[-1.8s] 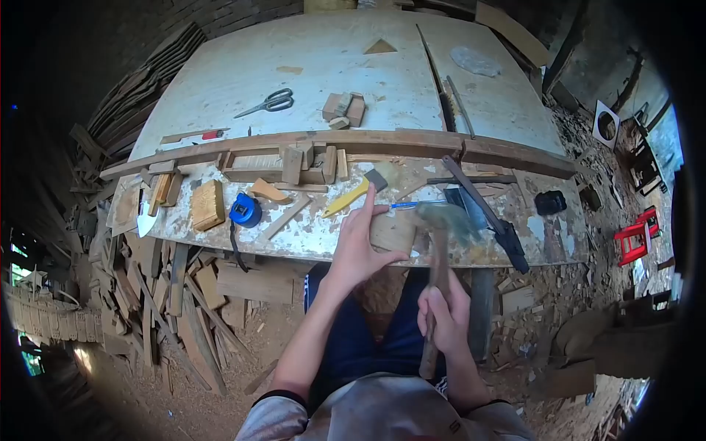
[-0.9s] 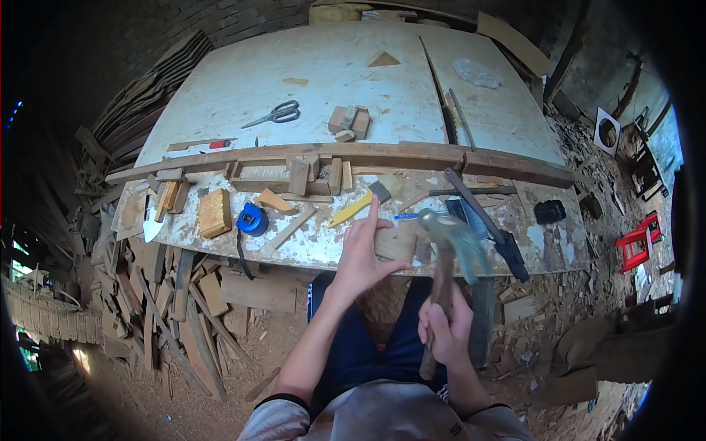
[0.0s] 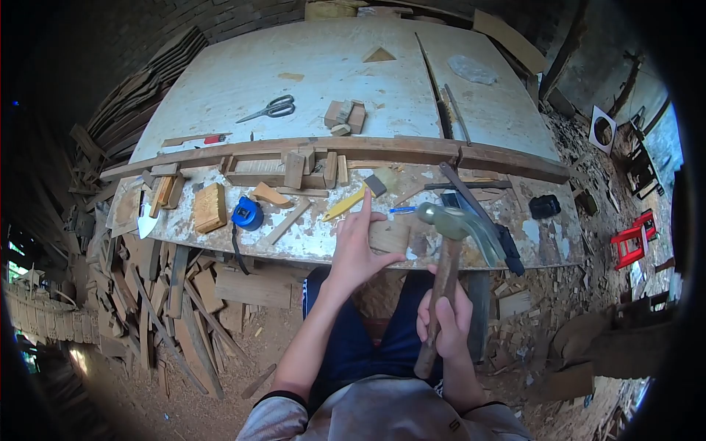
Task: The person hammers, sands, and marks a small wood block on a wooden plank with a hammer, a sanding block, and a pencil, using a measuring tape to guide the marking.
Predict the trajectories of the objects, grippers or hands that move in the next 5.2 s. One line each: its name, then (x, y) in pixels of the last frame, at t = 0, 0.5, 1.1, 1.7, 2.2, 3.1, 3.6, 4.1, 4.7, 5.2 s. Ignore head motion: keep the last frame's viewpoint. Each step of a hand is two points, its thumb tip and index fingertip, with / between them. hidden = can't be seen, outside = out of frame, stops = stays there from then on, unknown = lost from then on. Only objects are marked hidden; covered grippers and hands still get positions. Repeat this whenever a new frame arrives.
claw hammer with wooden handle: (447, 273) (427, 278) (441, 255) (413, 251) (413, 250) (409, 251) (408, 251) (409, 250) (544, 215) (527, 195)
left hand: (403, 261)/(364, 188) (399, 258)/(365, 187) (393, 232)/(387, 225) (392, 233)/(386, 229) (378, 219)/(374, 212) (372, 231)/(364, 228) (378, 225)/(378, 221) (371, 220)/(371, 214) (391, 233)/(380, 211) (392, 236)/(380, 213)
right hand: (435, 294)/(425, 266) (423, 287)/(414, 269) (440, 264)/(433, 242) (406, 258)/(406, 237) (402, 259)/(404, 239) (403, 260)/(405, 239) (402, 261)/(404, 243) (404, 261)/(405, 242) (537, 229)/(551, 215) (522, 210)/(534, 194)

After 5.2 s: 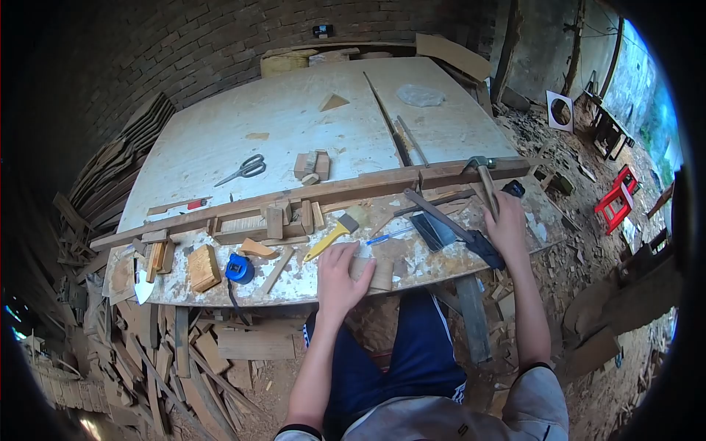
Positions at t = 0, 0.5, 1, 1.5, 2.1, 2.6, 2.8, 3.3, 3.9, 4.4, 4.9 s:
claw hammer with wooden handle: (490, 196) (498, 213) stops
small flat wood block: (375, 273) (372, 272) (372, 276) (375, 277) (375, 269) (379, 264) (377, 264) (372, 274) (378, 269) (378, 265) (389, 257)
dark blue-grey sanding block: (435, 228) (435, 228) (435, 228) (435, 228) (435, 228) (438, 225) (405, 252) (392, 254) (407, 247) (389, 258) (385, 264)
left hand: (372, 263)/(357, 245) (384, 283)/(370, 249) (386, 289)/(372, 251) (383, 296)/(375, 254) (374, 283)/(371, 250) (377, 279)/(371, 246) (377, 276)/(363, 235) (384, 284)/(357, 229) (376, 283)/(370, 241) (381, 284)/(364, 238) (379, 284)/(363, 240)
right hand: (487, 210)/(495, 193) (455, 266)/(457, 247) (457, 268)/(457, 251) (457, 268)/(457, 252) (457, 268)/(456, 252) (441, 258)/(441, 244) (416, 271)/(415, 258) (390, 282)/(381, 264) (404, 271)/(394, 250) (396, 277)/(387, 258) (384, 286)/(376, 268)

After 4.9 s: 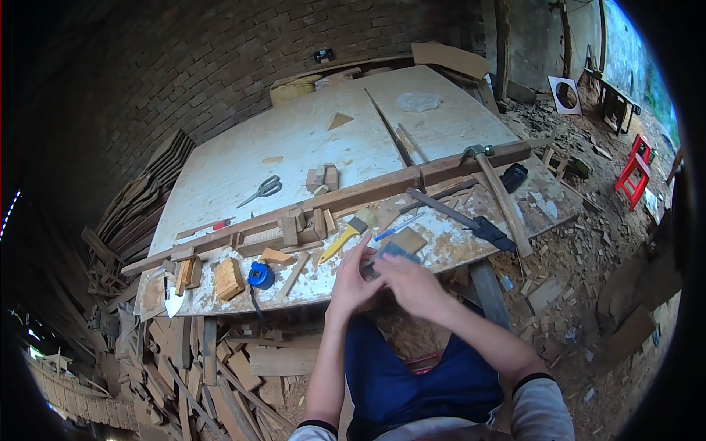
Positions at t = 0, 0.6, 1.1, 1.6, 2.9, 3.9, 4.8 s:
small flat wood block: (395, 249) (388, 258) (387, 258) (394, 249) (391, 269) (390, 254) (397, 256)
dark blue-grey sanding block: (394, 258) (411, 238) (410, 242) (395, 250) (415, 254) (411, 237) (427, 226)
left hand: (389, 276)/(369, 235) (388, 277)/(368, 237) (388, 276)/(369, 237) (388, 277)/(368, 236) (398, 286)/(379, 262) (394, 261)/(384, 249) (395, 261)/(387, 262)
right hand: (392, 277)/(383, 261) (402, 259)/(397, 241) (402, 259)/(397, 250) (392, 269)/(388, 258) (404, 277)/(403, 258) (400, 267)/(391, 243) (414, 243)/(406, 229)

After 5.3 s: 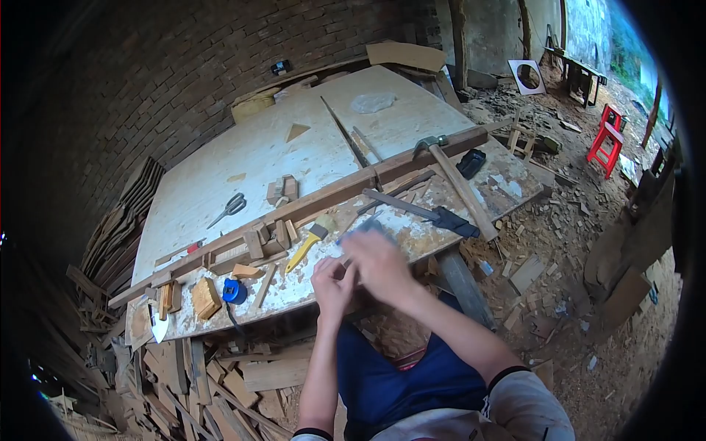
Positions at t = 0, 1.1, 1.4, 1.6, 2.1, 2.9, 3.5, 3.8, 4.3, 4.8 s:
small flat wood block: (352, 261) (366, 249) (367, 245) (367, 248) (368, 249) (365, 251) (361, 252) (359, 251) (359, 251) (355, 258)
dark blue-grey sanding block: (367, 233) (391, 255) (388, 253) (384, 255) (379, 266) (371, 267) (368, 269) (366, 268) (371, 266) (380, 256)
left hand: (354, 264)/(348, 266) (373, 282)/(363, 265) (370, 277)/(344, 242) (370, 278)/(337, 238) stops
right hand: (361, 251)/(352, 240) (377, 276)/(370, 260) (377, 274)/(367, 260) (374, 280)/(365, 264) (369, 283)/(358, 268) (366, 290)/(355, 283) (367, 285)/(355, 278) (372, 279)/(362, 273) (367, 287)/(357, 274) (371, 273)/(363, 267)

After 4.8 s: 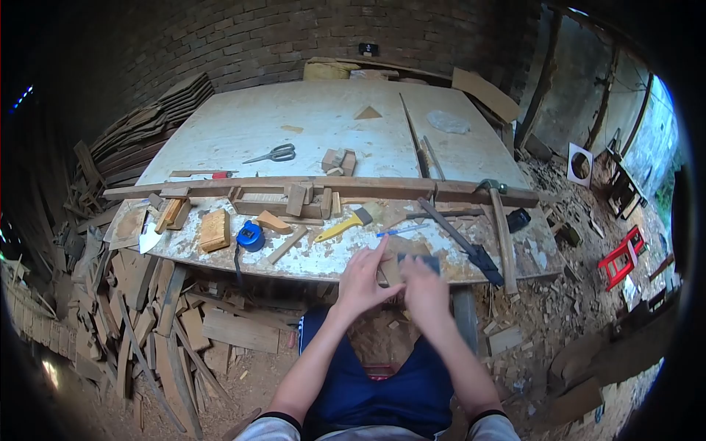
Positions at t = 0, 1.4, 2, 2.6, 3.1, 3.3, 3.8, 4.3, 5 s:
small flat wood block: (397, 258) (395, 264) (399, 258) (401, 256) (403, 257) (406, 260) (410, 264) stops
dark blue-grey sanding block: (419, 266) (423, 264) (405, 275) (398, 272) (407, 272) (410, 275) (432, 266) (437, 255) (430, 258)
left hand: (398, 285)/(385, 231) (397, 286)/(381, 232) (396, 287)/(381, 233) (395, 287)/(380, 232) (395, 286)/(385, 238) (395, 292)/(390, 249) (400, 283)/(410, 244) (397, 281)/(411, 246) (393, 281)/(410, 261)
right hand: (405, 279)/(399, 269) (411, 277)/(406, 266) (399, 293)/(389, 282) (401, 288)/(389, 279) (402, 287)/(395, 278) (402, 292)/(396, 283) (426, 281)/(419, 266) (431, 274)/(424, 255) (423, 273)/(419, 257)

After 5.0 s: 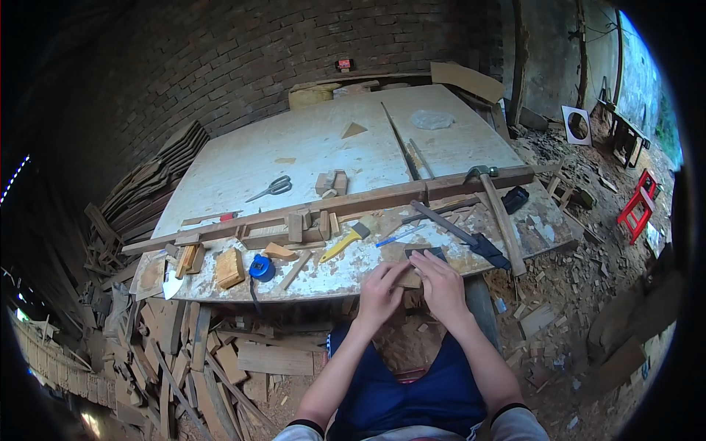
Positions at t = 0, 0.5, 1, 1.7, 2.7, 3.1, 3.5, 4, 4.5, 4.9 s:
small flat wood block: (406, 270) (379, 268) (391, 258) (388, 258) (388, 257) (387, 266) (389, 268) (400, 272) (403, 264) (395, 270)
dark blue-grey sanding block: (426, 257) (394, 245) (417, 228) (389, 247) (391, 247) (413, 233) (415, 242) (427, 261) (407, 278) (423, 256)
left hand: (396, 285)/(406, 264) (382, 273)/(378, 269) (384, 269)/(380, 258) (382, 270)/(378, 262) (383, 268)/(378, 264) (386, 269)/(382, 265) (387, 276)/(386, 264) (406, 295)/(395, 260) (401, 289)/(375, 246) (400, 288)/(376, 243)
right hand: (422, 273)/(414, 258) (383, 273)/(374, 257) (405, 245)/(400, 231) (381, 273)/(376, 260) (381, 272)/(374, 260) (399, 255)/(393, 241) (396, 261)/(394, 249) (413, 279)/(411, 266) (403, 296)/(395, 281) (412, 276)/(406, 265)

